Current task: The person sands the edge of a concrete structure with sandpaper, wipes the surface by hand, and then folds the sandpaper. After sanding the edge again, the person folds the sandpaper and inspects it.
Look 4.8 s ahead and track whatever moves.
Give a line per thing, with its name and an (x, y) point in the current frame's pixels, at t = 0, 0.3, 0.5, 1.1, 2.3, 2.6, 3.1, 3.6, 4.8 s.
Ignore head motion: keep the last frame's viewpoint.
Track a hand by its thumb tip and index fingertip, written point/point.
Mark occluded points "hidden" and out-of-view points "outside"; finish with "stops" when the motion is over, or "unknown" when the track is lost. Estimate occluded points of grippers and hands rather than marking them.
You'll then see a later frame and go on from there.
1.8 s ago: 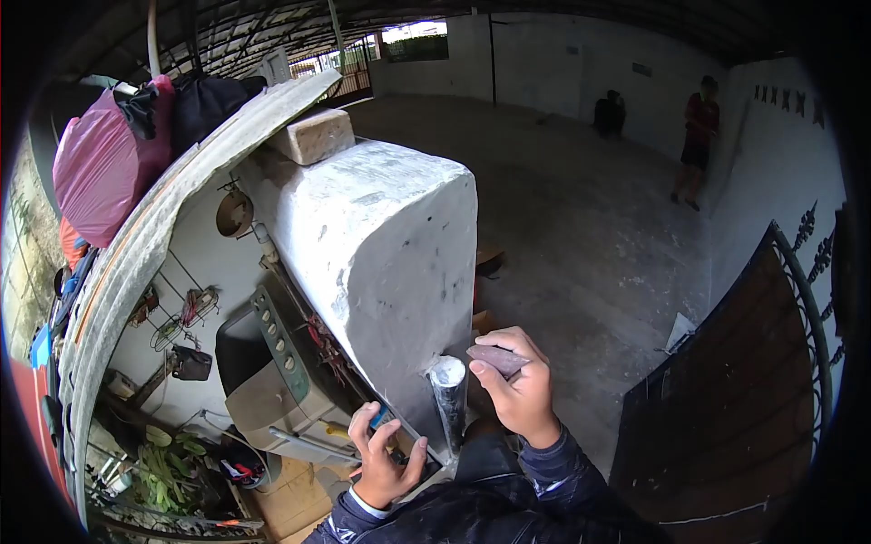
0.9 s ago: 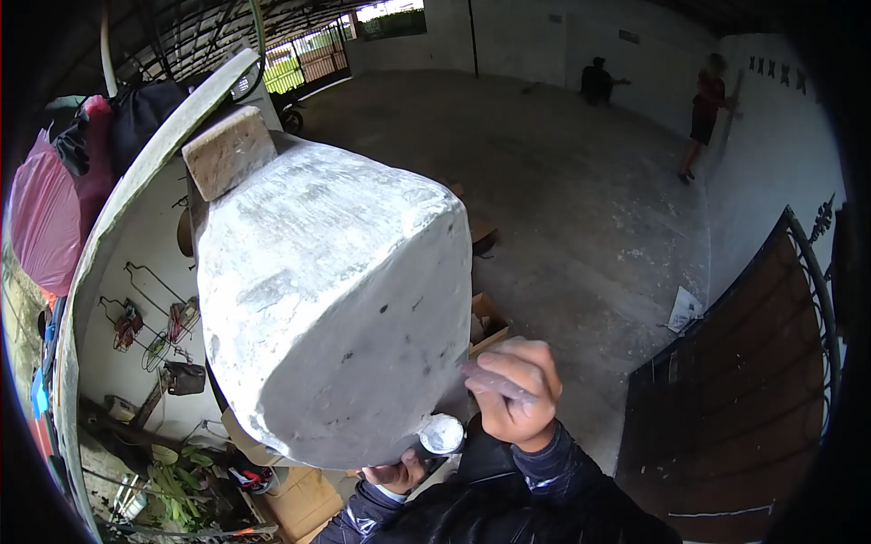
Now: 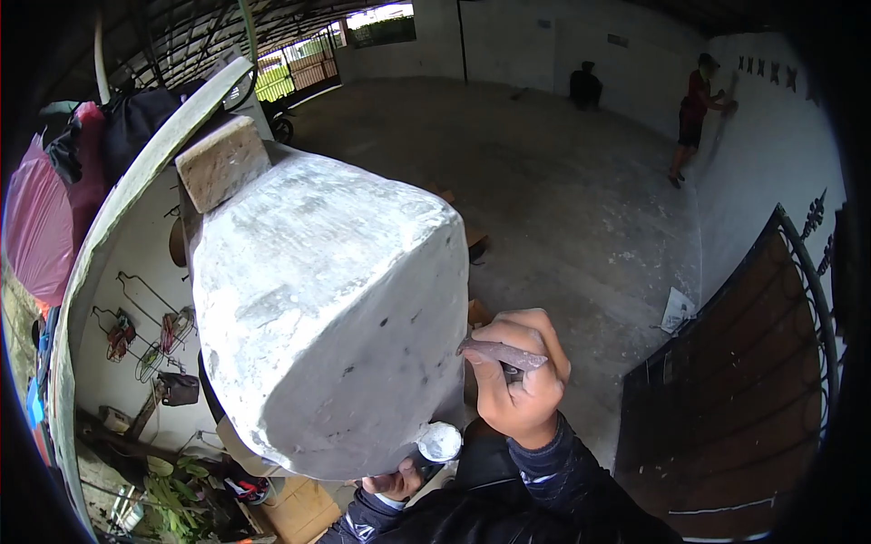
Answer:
folded purplish-brown sandpaper: (504, 355) (509, 379) (523, 383) (525, 375) (470, 358) (480, 362) (478, 372) (422, 418) (569, 412)
left hand: (408, 451)/(405, 464) (405, 450)/(407, 465) (410, 457)/(379, 464) (407, 457)/(361, 464) (407, 454)/(364, 465) (407, 454)/(365, 466) (409, 453)/(373, 460) (407, 453)/(371, 458) (403, 454)/(378, 480)
right hand: (468, 344)/(477, 334) (481, 362)/(503, 347) (475, 374)/(514, 355) (515, 391)/(563, 349) (447, 309)/(443, 270) (448, 294)/(451, 252) (445, 300)/(434, 259) (398, 373)/(366, 347) (600, 387)/(567, 375)

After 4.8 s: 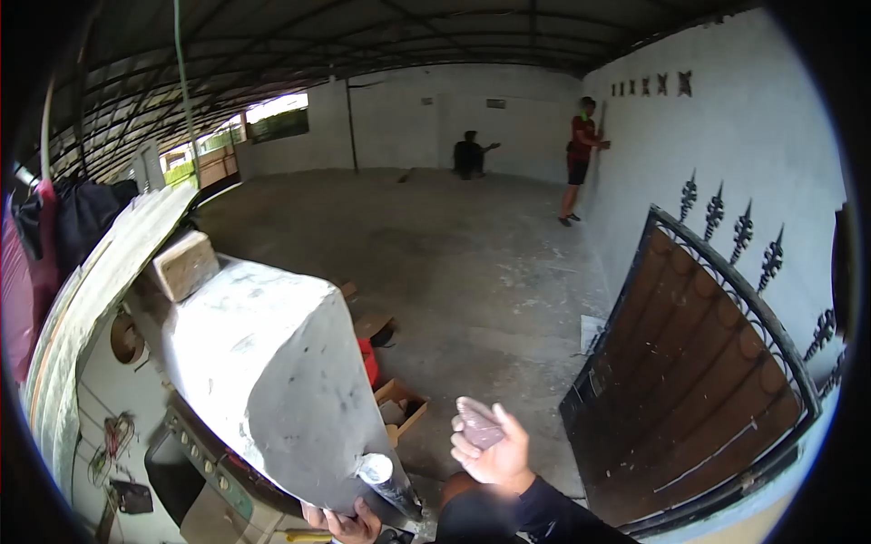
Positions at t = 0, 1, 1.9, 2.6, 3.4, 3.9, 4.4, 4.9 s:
folded purplish-brown sandpaper: (480, 427) (538, 413) (531, 420) (476, 456) (710, 390) (722, 403) (522, 512) (553, 458)
right hand: (500, 401)/(467, 399) (563, 393)/(517, 383) (547, 406)/(515, 395) (497, 439)/(470, 422) (734, 393)/(731, 355) (740, 411)/(740, 374) (526, 537)/(496, 520) (562, 491)/(520, 448)

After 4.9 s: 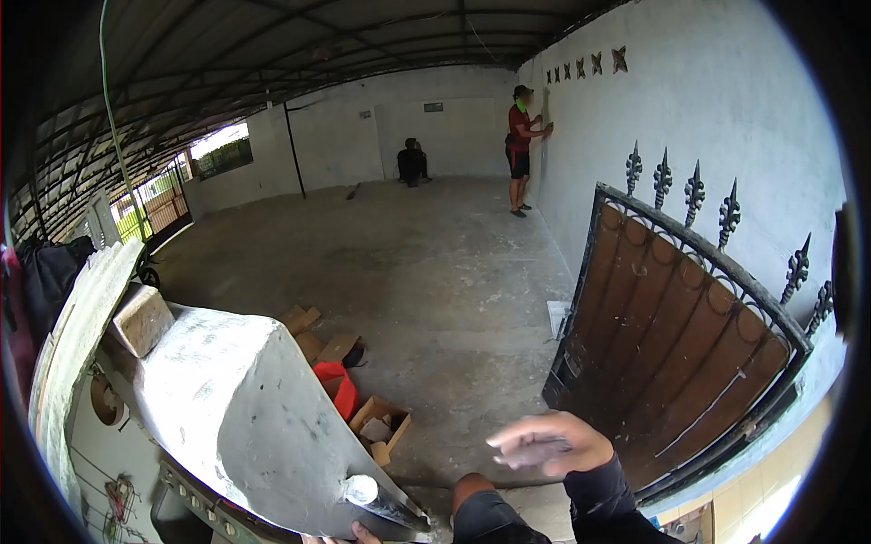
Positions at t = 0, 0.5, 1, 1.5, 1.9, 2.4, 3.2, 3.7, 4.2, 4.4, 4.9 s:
folded purplish-brown sandpaper: (531, 452) (532, 343) (316, 398) (296, 434) (292, 423) (300, 406) (302, 437) (302, 438) (288, 394) (292, 379) (295, 403)
right hand: (547, 482)/(496, 447) (572, 358)/(503, 337) (293, 396)/(265, 355) (286, 391)/(249, 364) (266, 410)/(233, 365) (273, 415)/(239, 366) (270, 403)/(226, 386) (272, 403)/(232, 376) (259, 395)/(225, 377) (264, 373)/(232, 357) (254, 390)/(222, 375)

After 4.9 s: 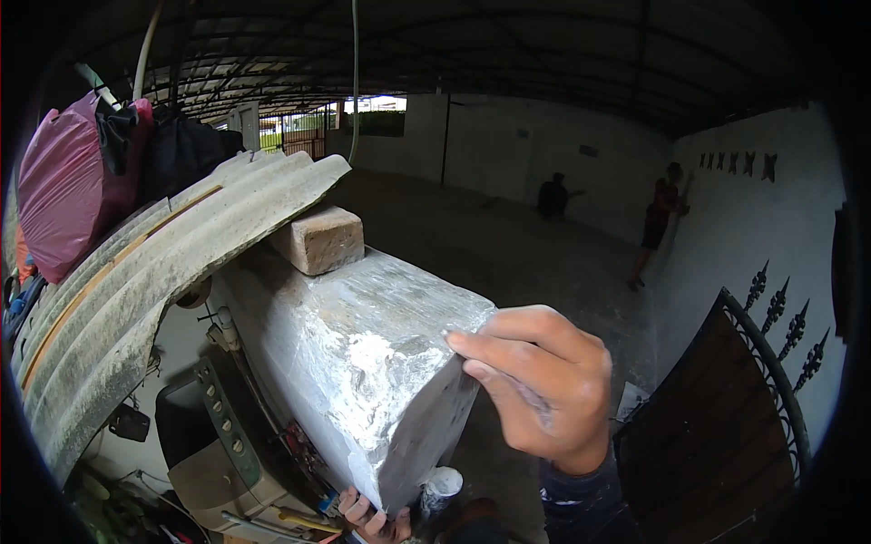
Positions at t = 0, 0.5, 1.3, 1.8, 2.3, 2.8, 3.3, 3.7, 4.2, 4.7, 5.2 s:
folded purplish-brown sandpaper: (520, 389) (541, 363) (547, 309) (545, 341) (489, 389) (495, 374) (495, 380) (501, 376) (495, 392) (504, 370) (493, 387)
right hand: (467, 362)/(458, 339) (493, 344)/(490, 321) (505, 326)/(490, 303) (497, 342)/(500, 303) (468, 378)/(493, 336) (471, 375)/(493, 332) (471, 380)/(494, 336) (479, 373)/(494, 334) (477, 385)/(489, 350) (486, 369)/(494, 331) (471, 382)/(489, 344)

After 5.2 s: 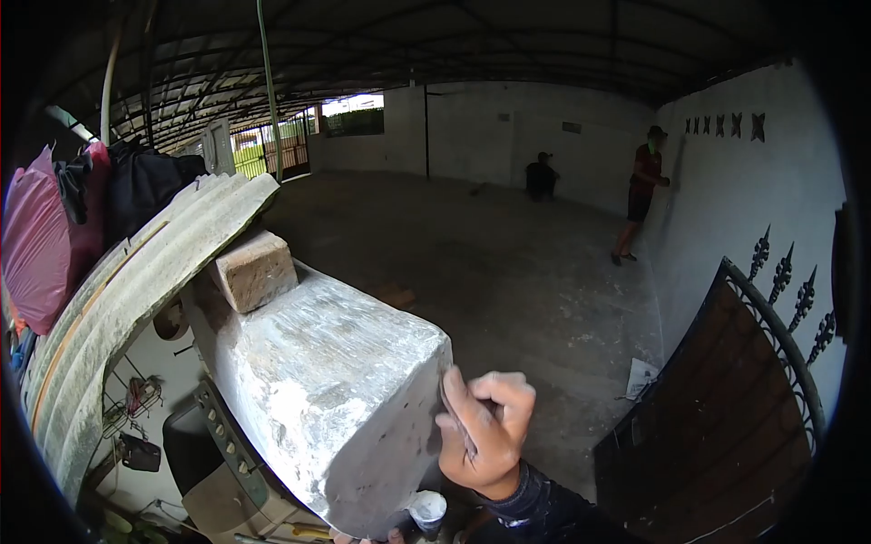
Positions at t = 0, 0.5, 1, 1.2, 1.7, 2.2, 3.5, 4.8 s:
folded purplish-brown sandpaper: (457, 416) (469, 405) (459, 420) (470, 397) (475, 415) (478, 403) (445, 402) (469, 394)
right hand: (436, 408)/(443, 372) (445, 393)/(451, 353) (438, 406)/(443, 369) (450, 388)/(452, 346) (449, 397)/(455, 358) (450, 389)/(459, 348) (419, 396)/(434, 349) (447, 389)/(462, 344)

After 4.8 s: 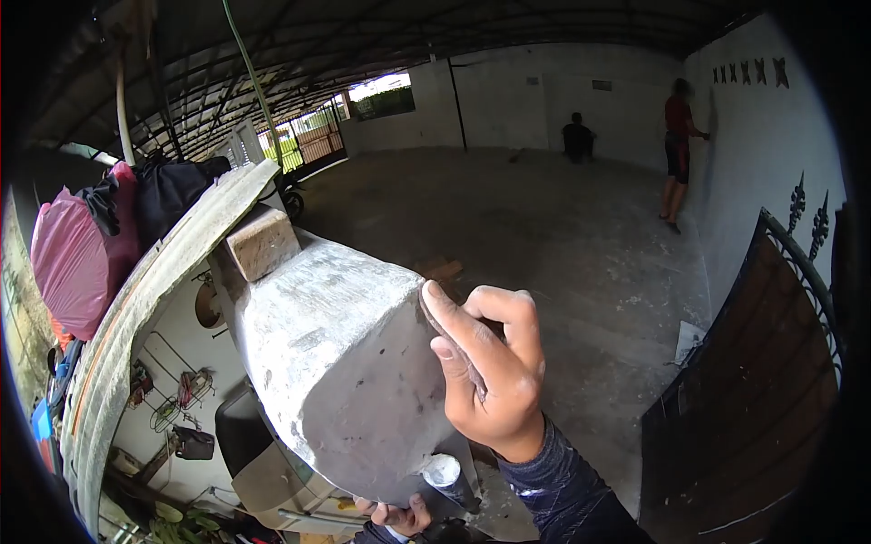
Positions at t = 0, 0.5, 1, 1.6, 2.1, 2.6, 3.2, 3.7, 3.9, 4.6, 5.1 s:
folded purplish-brown sandpaper: (455, 345) (463, 363) (454, 354) (458, 380) (470, 431) (459, 446) (461, 447) (458, 426) (447, 387) (449, 366) (451, 377)
left hand: (408, 492)/(410, 487) (415, 497)/(385, 501) (414, 493)/(386, 500) (412, 493)/(384, 500) (406, 491)/(375, 494) (415, 486)/(391, 484) (414, 487)/(388, 485) (412, 494)/(386, 497) stops
right hand: (437, 342)/(438, 291) (439, 350)/(437, 304) (431, 343)/(434, 294) (434, 364)/(435, 325) (455, 417)/(453, 391) (436, 449)/(446, 408) (453, 445)/(451, 409) (449, 424)/(448, 390) (440, 392)/(436, 348) (443, 370)/(438, 319) (439, 365)/(436, 316)

